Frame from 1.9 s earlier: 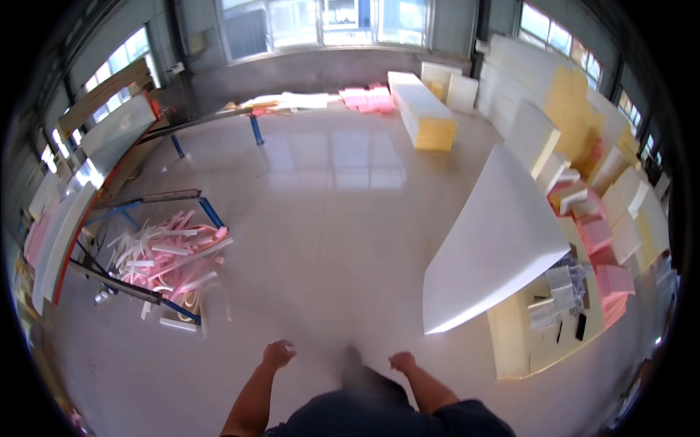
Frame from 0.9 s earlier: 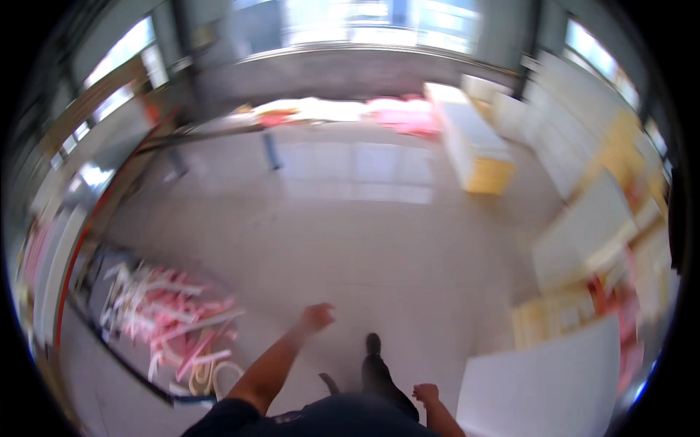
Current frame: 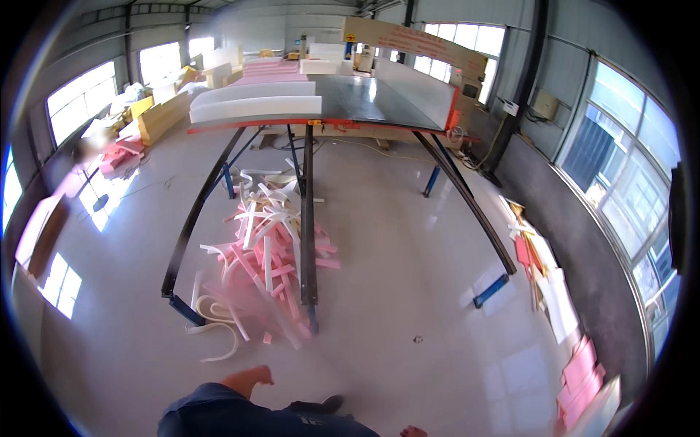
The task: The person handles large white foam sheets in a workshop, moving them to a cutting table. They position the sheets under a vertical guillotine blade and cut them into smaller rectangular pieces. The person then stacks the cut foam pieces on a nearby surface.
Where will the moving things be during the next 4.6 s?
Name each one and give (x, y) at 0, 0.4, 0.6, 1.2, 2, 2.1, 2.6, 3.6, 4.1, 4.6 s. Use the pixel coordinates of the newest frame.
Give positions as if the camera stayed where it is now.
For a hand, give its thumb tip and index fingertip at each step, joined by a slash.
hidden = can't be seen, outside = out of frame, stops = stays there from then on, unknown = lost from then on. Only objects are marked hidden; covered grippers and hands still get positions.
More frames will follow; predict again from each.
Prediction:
long white foam block: (256, 107) (256, 107) (256, 107) (256, 107) (256, 107) (256, 107) (256, 107) (275, 116) (279, 117) (310, 123)
left hand: (276, 385)/(268, 380) (354, 307)/(355, 308) (343, 300)/(340, 302) (346, 232)/(341, 235) (348, 191)/(342, 196) (339, 185)/(334, 190) (340, 151)/(336, 155) (319, 144)/(316, 148) (311, 133)/(311, 135) (314, 103)/(315, 111)
right hand: (407, 431)/(406, 434) (433, 382)/(435, 384) (448, 334)/(451, 334) (418, 233)/(420, 237) (405, 183)/(408, 186) (393, 178)/(394, 181) (375, 143)/(376, 145) (318, 107)/(322, 112) (318, 104)/(322, 109) (363, 101)/(368, 104)

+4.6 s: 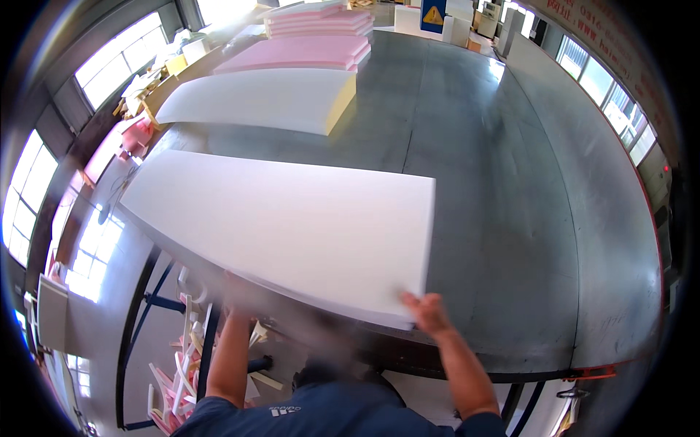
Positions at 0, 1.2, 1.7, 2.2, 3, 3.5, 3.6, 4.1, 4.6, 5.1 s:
long white foam block: (284, 232) (337, 245) (391, 252) (412, 259) (467, 278) (473, 269) (473, 269) (478, 271) (473, 283) (462, 286)
metal handwheel: (572, 393) (572, 393) (572, 393) (572, 393) (572, 393) (572, 393) (572, 393) (572, 393) (562, 394) (549, 398)
grey metal fence with orange frame: (602, 208) (602, 208) (602, 208) (602, 208) (602, 208) (602, 208) (602, 208) (602, 208) (608, 299) (603, 295)
left hand: (227, 274)/(245, 278) (265, 275)/(267, 290) (278, 267)/(284, 278) (408, 301)/(404, 281) (520, 307)/(520, 283) (515, 300)/(511, 279) (514, 300)/(510, 279) (515, 300)/(512, 278) (530, 301)/(523, 279) (511, 335)/(516, 307)
right hand: (405, 298)/(414, 317) (487, 326)/(478, 331) (485, 323)/(468, 331) (444, 400)/(438, 407) (572, 410)/(567, 410) (590, 366)/(587, 367) (585, 367)/(582, 369) (571, 385)/(569, 389) (560, 399)/(558, 405) (567, 399)/(569, 396)

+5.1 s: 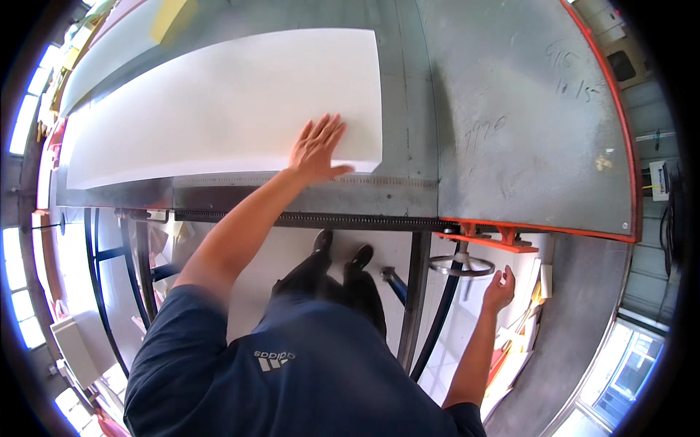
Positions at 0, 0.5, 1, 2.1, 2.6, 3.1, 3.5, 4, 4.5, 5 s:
metal handwheel: (462, 265) (435, 267) (432, 274) (421, 273) (421, 271) (420, 272) stops
grey metal fence with orange frame: (530, 120) (513, 119) (520, 115) (517, 129) (513, 126) (512, 123) (501, 119) (496, 112) (494, 111) (478, 98)
left hand: (348, 161)/(342, 121) (279, 200)/(266, 179) (315, 251)/(308, 238) (458, 288)/(450, 286) (455, 285)/(449, 280) (457, 286)/(450, 278) (448, 284)/(449, 281) (445, 282)/(447, 280) stops
right hand: (501, 271)/(506, 267) (444, 257)/(451, 269) (466, 256)/(462, 269) (463, 257)/(461, 256) (465, 220)/(464, 217) (459, 217)/(460, 216) (456, 214)/(456, 214) (454, 214)/(455, 215) (454, 212)/(453, 216) (449, 208)/(449, 212)

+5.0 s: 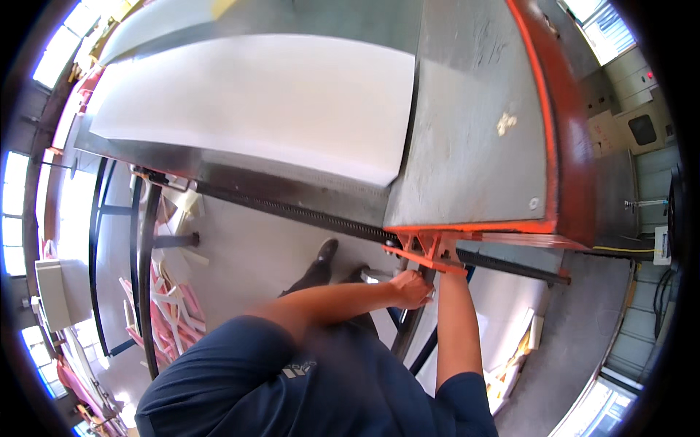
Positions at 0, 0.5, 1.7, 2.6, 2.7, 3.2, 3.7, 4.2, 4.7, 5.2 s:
long white foam block: (260, 101) (260, 101) (271, 110) (269, 109) (261, 112) (226, 103) (217, 105) (211, 104) stops
metal handwheel: (394, 281) (414, 270) stops
grey metal fence with orange frame: (476, 126) (491, 114) stops
left hand: (423, 299)/(419, 293) (184, 152)/(196, 162) (164, 123)/(165, 136) (167, 126)/(169, 137) (162, 131)/(164, 142) (136, 134)/(145, 145) (138, 125)/(141, 136) (141, 129)/(142, 141) (148, 123)/(153, 135) (147, 125)/(152, 137)
right hand: (437, 228)/(437, 233) (362, 246)/(352, 254) (334, 154)/(320, 166) (339, 153)/(327, 163) (334, 149)/(325, 161) (299, 145)/(293, 164) (309, 149)/(306, 163) (317, 146)/(315, 159) (324, 140)/(320, 157) (322, 142)/(316, 158)

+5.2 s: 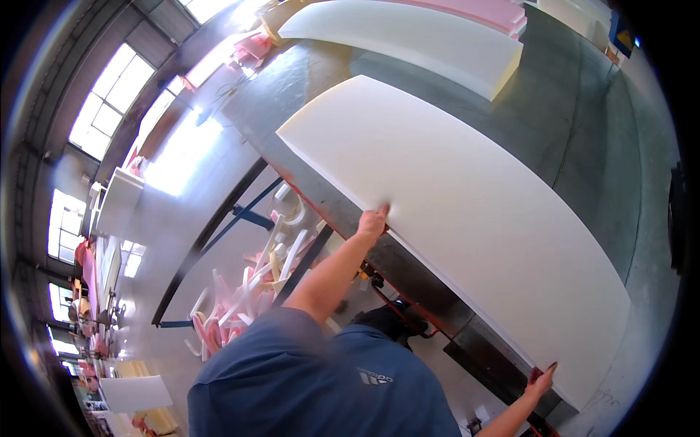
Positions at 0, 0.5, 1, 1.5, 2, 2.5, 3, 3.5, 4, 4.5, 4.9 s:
long white foam block: (470, 219) (529, 237) (543, 242) (543, 221) (540, 212) (529, 203) (530, 210) (544, 231) (545, 250) (531, 223) (518, 201)
sliding metal cutting table: (536, 126) (536, 126) (615, 161) (612, 142) (607, 136) (593, 120) (592, 136) (613, 180) (615, 189) (610, 172) (580, 130)
left hand: (385, 204)/(385, 223) (402, 173)/(394, 172) (447, 181)/(448, 159) (456, 175)/(451, 153) (457, 171)/(455, 148) (470, 173)/(465, 151) (471, 170)/(466, 148) (441, 236)/(443, 220) (414, 289)/(427, 269) (409, 285)/(426, 271) (422, 283)/(433, 274)
right hand: (558, 361)/(544, 365) (571, 331)/(570, 340) (564, 304)/(583, 303) (567, 297)/(587, 296) (569, 298)/(590, 294) (571, 301)/(589, 299) (572, 297)/(589, 298) (572, 285)/(589, 288) (569, 278)/(586, 282) unknown

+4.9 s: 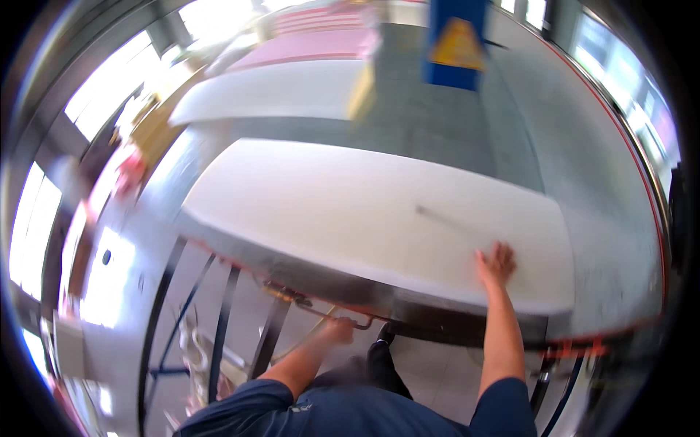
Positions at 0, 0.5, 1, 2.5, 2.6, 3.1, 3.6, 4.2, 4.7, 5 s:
long white foam block: (383, 224) (384, 214) (385, 203) (251, 255) (251, 255) (251, 255) (251, 255) (251, 255) (251, 255) (228, 201)
cut white foam piece: hidden hidden hidden (506, 400) outside hidden outside outside hidden hidden
sliding metal cutting table: (405, 126) (393, 127) (405, 117) (414, 158) stops
left hand: (347, 339)/(353, 326) (364, 343)/(368, 329) (391, 321)/(396, 308) (381, 197)/(407, 191) (431, 217)/(466, 209) outside outside (337, 390)/(331, 380) (292, 341)/(290, 339) (264, 326)/(268, 331)

